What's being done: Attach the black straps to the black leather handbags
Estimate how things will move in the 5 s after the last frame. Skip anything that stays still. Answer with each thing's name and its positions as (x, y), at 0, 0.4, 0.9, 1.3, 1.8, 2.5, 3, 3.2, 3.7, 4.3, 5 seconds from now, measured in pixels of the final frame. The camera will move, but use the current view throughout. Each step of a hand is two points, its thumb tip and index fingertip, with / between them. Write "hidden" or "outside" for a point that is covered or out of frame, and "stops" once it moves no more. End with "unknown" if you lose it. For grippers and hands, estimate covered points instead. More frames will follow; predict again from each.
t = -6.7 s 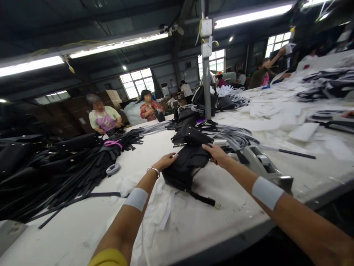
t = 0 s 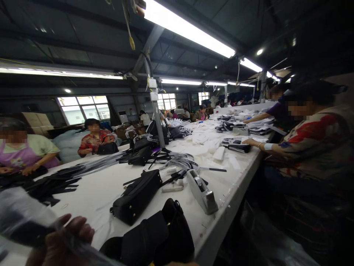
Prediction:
black strap in clear plastic sleeve: hidden (103, 235) (137, 234) (128, 240) (132, 234) (129, 251) stops

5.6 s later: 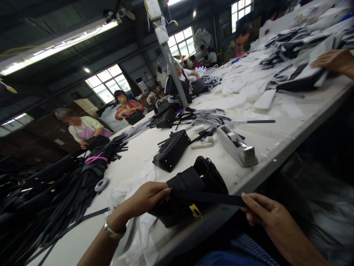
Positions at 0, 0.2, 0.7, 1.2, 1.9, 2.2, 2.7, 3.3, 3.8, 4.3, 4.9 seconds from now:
black leather handbag with gold clasp: (189, 195) (189, 195) (189, 195) (189, 195) (189, 199) (190, 202) (191, 199) (197, 202) (196, 202) (196, 204) (189, 203)
black strap in clear plastic sleeve: (171, 194) (171, 193) (163, 181) (158, 191) (160, 189) (158, 196) (163, 194) (170, 186) (198, 178) stops
left hand: (171, 189)/(166, 201) (171, 189)/(165, 201) (174, 174)/(177, 178) (198, 158)/(193, 167) (204, 167)/(194, 174) (204, 170)/(197, 174) (209, 172)/(204, 175) (213, 186)/(211, 176) (212, 184)/(210, 176) (214, 182)/(212, 172) (209, 181)/(206, 178)
right hand: (240, 196)/(240, 205) (241, 197)/(240, 203) (226, 182)/(222, 174) (210, 161)/(206, 151) (207, 174)/(206, 167) (209, 176)/(207, 168) (210, 176)/(208, 167) (215, 175)/(214, 178) (243, 176)/(243, 183) (218, 177)/(217, 176) (212, 180)/(212, 184)

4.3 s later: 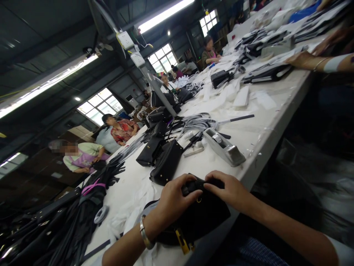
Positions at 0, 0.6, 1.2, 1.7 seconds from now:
left hand: (200, 191)/(197, 181) (197, 191)/(194, 187) (196, 193)/(194, 187) (198, 194)/(195, 190)
right hand: (204, 185)/(204, 183) (200, 189)/(202, 192) stops

